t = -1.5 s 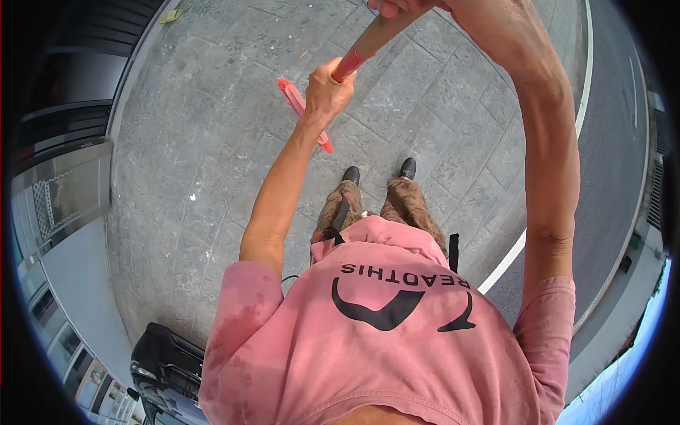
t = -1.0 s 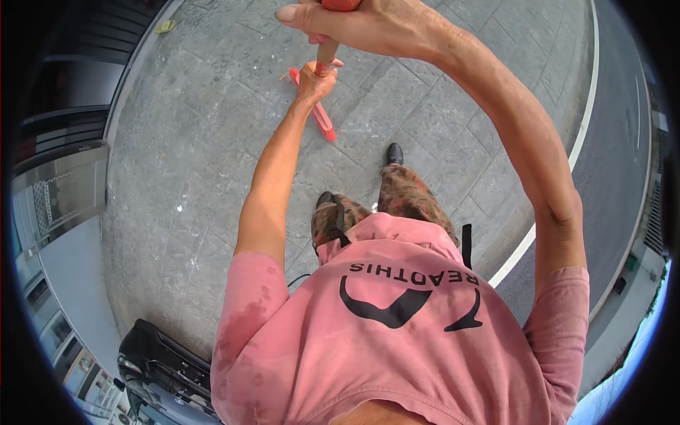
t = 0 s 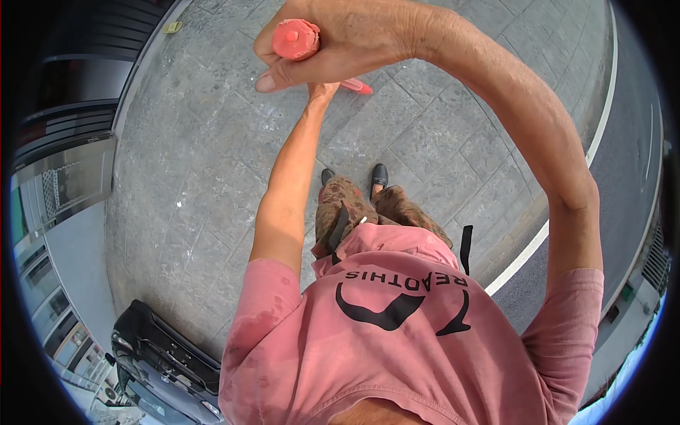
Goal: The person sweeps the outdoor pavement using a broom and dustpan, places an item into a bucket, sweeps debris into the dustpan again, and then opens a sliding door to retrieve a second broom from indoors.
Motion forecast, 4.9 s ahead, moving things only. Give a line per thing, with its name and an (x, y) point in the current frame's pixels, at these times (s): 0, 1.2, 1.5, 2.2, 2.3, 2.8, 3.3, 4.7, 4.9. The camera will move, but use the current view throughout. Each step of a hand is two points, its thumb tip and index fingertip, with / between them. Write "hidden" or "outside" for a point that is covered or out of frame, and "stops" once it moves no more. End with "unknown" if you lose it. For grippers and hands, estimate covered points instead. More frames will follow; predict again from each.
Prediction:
red broom with wooden handle: (345, 83) (190, 70) (217, 103) (209, 2) (191, 21) outside outside outside (240, 4)
left hand: (332, 55)/(333, 50) (233, 77)/(235, 66) (242, 114)/(240, 110) (239, 24)/(238, 15) (217, 37)/(213, 29) (265, 8)/(268, 7) (290, 1)/outside (279, 26)/(283, 21) (274, 41)/(277, 41)
right hand: (276, 76)/(322, 57) (136, 39)/(173, 24) (204, 79)/(218, 78) outside outside outside outside outside outside

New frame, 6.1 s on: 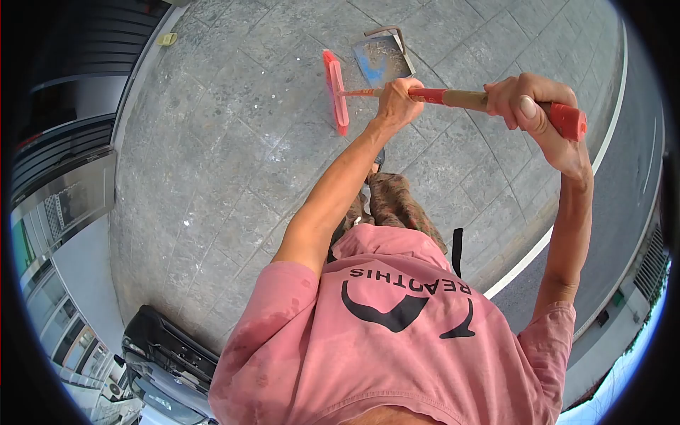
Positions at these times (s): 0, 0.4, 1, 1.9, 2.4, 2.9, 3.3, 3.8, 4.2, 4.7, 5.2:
red broom with wooden handle: (374, 92) (351, 105) (389, 80) outside outside outside outside outside outside outside outside
long-handled blue metal dustpan: (382, 58) (382, 58) (382, 58) (382, 58) (382, 58) (382, 61) (379, 51) (383, 67) (391, 84) (407, 102) (409, 105)
left hand: (422, 93)/(422, 93) (364, 98)/(366, 97) (380, 76)/(382, 75) outside (456, 20)/(428, 19) (360, 57)/(368, 58) (384, 31)/(393, 36) (391, 49)/(400, 58) (417, 82)/(425, 87) (420, 102)/(427, 109) (418, 104)/(414, 113)
right hand: (521, 96)/(513, 118) (356, 56)/(377, 82) (417, 10)/(433, 36) (572, 6)/outside outside outside outside outside outside outside outside

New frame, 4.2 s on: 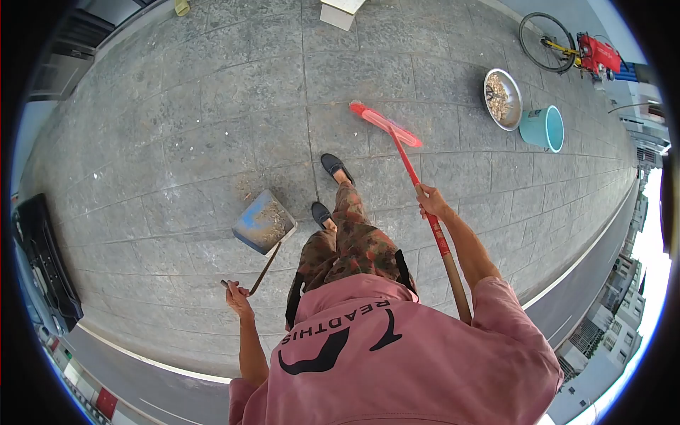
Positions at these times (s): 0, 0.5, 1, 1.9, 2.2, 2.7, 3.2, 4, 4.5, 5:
red broom with wooden handle: (413, 177) (397, 147) (365, 198) (505, 266) (522, 272) (565, 250) (605, 165) (591, 96) (586, 93) (615, 121)
long-handled blue metal dustpan: (265, 222) (274, 238) (278, 238) hidden hidden hidden (290, 236) stops
left hand: (228, 281)/(238, 283) (242, 278)/(247, 283) (246, 272)/(242, 273) (448, 247)/(445, 239) (475, 211)/(469, 206) (564, 206)/(563, 201) (600, 184)/(600, 184) (565, 81)/(563, 76) (573, 100)/(574, 98) (610, 131)/(609, 129)
right hand: (418, 197)/(415, 185) (405, 174)/(402, 154) (372, 220)/(366, 212) (494, 295)/(494, 288) (513, 289)/(511, 286) (561, 261)/(559, 259) (607, 199)/(606, 192) (617, 125)/(616, 123) (605, 117)/(604, 118) (634, 141)/(632, 144)

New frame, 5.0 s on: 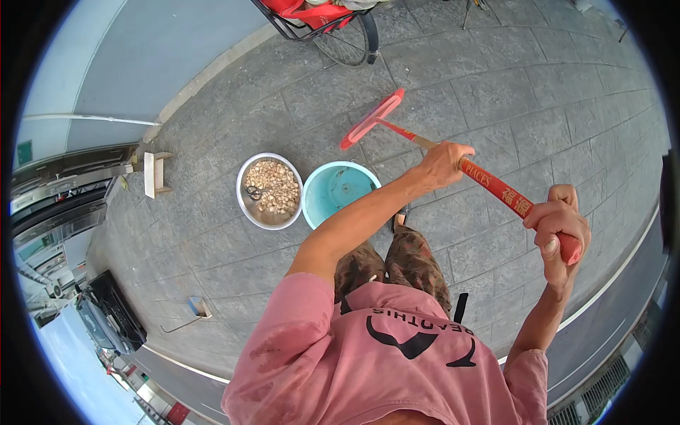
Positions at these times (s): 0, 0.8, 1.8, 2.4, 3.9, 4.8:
red broom with wooden handle: (423, 142) (368, 94) (491, 16) (493, 46) (573, 48) (554, 10)
left hand: (466, 164)/(469, 156) (391, 126)/(394, 122) (482, 53)/(487, 47) (514, 84)/(514, 83) (507, 29)/(499, 26) outside
right hand: (539, 242)/(544, 238) (449, 157)/(457, 163) (570, 88)/(570, 95) (587, 87)/(590, 97) (627, 64)/(626, 82) unknown

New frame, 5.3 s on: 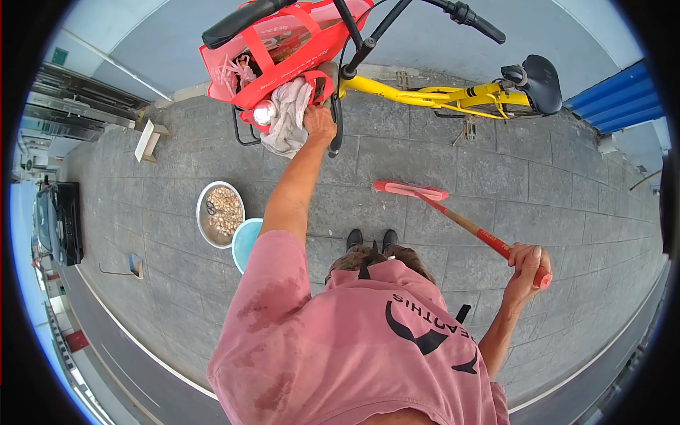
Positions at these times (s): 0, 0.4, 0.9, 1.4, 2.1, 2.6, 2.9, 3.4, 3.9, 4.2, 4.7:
red broom with wooden handle: (463, 222) (462, 219) (464, 198) (448, 190) (402, 210) (419, 233) (415, 204) (412, 149) (438, 161) (489, 186) (497, 212)
pair of olive canvas shoes: (327, 79) (322, 97) (319, 110) (357, 201) (269, 243) stops
left hand: (331, 126)/(318, 110) (312, 120)/(308, 108) (298, 134)/(301, 121) (320, 236)/(324, 222) (313, 271)/(301, 261) (437, 234)/(439, 216) (450, 224)/(452, 213) (409, 143)/(409, 137) (435, 189)/(435, 181) (485, 216)/(488, 211) (481, 232)/(485, 228)
right hand: (539, 247)/(525, 267) (538, 234)/(528, 255) (541, 203)/(533, 227) (540, 165)/(531, 192) (503, 171)/(498, 202) (416, 270)/(430, 279) (439, 347)/(462, 330) (423, 207)/(435, 208) (475, 236)/(479, 239) (561, 279)/(551, 285) (543, 279)/(536, 289)

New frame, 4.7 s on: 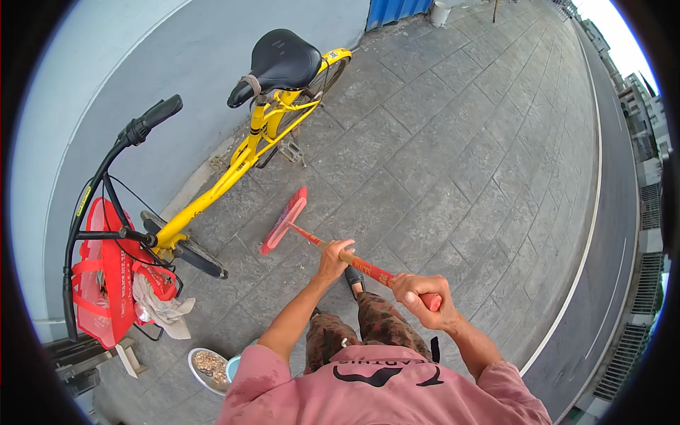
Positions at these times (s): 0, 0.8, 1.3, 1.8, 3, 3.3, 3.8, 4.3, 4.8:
red broom with wooden handle: (322, 244) (393, 159) (402, 284) (345, 331) (339, 409) (385, 401) (400, 376) (433, 403) (373, 374)
left hand: (352, 250)/(353, 242) (399, 185)/(400, 178) (445, 281)/(436, 274) (379, 307)/(377, 304) (338, 365)/(338, 364) (373, 377)/(373, 377) (382, 351)/(382, 348) (429, 374)/(418, 382) (386, 348)/(378, 352)
right hand: (403, 296)/(410, 304) (404, 214)/(413, 219) (508, 334)/(502, 340) (371, 409)/(385, 401) outside outside outside/(429, 417) outside (406, 413)/(414, 408)

